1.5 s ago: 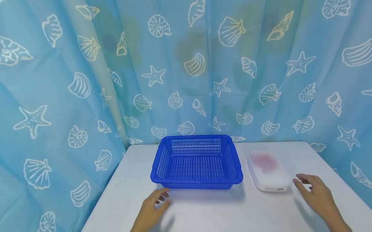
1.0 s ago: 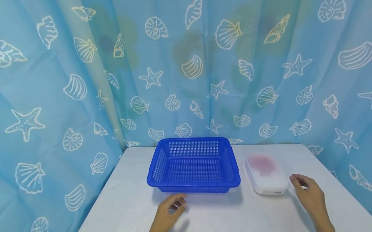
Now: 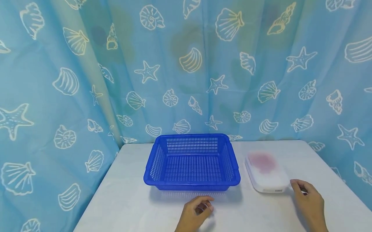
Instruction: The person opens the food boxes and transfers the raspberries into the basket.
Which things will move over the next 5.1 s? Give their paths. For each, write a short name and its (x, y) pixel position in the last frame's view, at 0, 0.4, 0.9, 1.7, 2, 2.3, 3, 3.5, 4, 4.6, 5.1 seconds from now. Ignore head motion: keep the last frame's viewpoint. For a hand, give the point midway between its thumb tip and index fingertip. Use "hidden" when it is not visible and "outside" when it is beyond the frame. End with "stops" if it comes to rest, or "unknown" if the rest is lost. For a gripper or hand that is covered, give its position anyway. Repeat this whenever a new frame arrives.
translucent plastic box lid: (266, 170) (266, 170) (266, 170) (266, 170) (266, 170) (266, 170) (266, 170) (266, 170) (266, 170) (267, 167) (279, 163)
left hand: (215, 199) (224, 200) (236, 198) (246, 193) (248, 191) (251, 189) (257, 182) stops

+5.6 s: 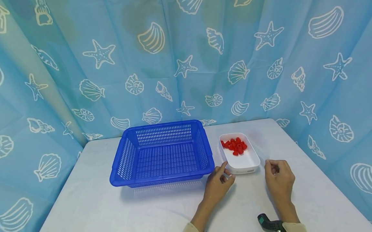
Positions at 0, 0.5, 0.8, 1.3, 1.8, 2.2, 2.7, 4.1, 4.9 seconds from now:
translucent plastic box lid: (260, 144) (268, 146) (270, 147) stops
left hand: (232, 166) (232, 166) (231, 166) (232, 166) (231, 166) (231, 166) (231, 172) (213, 183) (194, 180)
right hand: (268, 161) (270, 161) (271, 161) (267, 161) (266, 161) (264, 159) (261, 159) stops

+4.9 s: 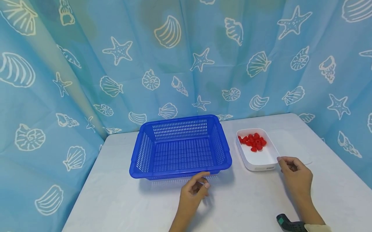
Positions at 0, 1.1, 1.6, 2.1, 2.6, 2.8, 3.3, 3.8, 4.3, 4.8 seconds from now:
left hand: (211, 176) (188, 175) (178, 174) (169, 172) (162, 171) (159, 170) (152, 168) (145, 167) (139, 166) (136, 163)

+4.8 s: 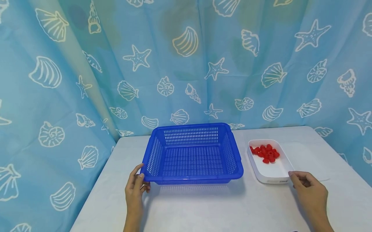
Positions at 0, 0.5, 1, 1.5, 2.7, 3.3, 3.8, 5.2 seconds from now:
red raspberry: hidden hidden hidden hidden hidden (274, 157) (274, 155) (237, 142)
right hand: (291, 171) (291, 171) (291, 172) (285, 170) (273, 160) (272, 161) (269, 154) (238, 142)

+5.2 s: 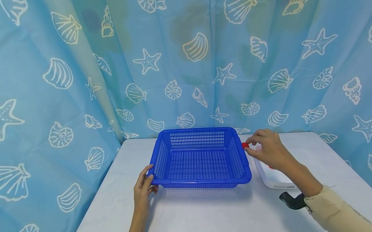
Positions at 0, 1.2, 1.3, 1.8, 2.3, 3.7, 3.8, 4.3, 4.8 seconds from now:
red raspberry: (245, 146) (200, 149) stops
right hand: (246, 146) (237, 150) (239, 150) (249, 151) (259, 152) (272, 164) (272, 164) (272, 167) (272, 168)

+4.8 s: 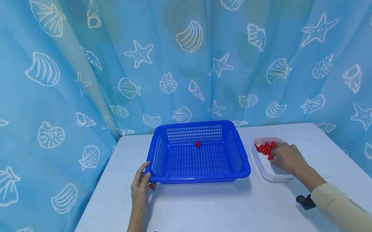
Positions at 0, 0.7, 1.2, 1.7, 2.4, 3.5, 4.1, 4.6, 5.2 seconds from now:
red raspberry: (270, 158) (273, 155) (273, 152) (271, 150) (263, 144) (246, 142) (215, 170) hidden hidden
right hand: (271, 161) (273, 158) (271, 154) (270, 150) (263, 145) (250, 142) (242, 143) (254, 144) (267, 147)

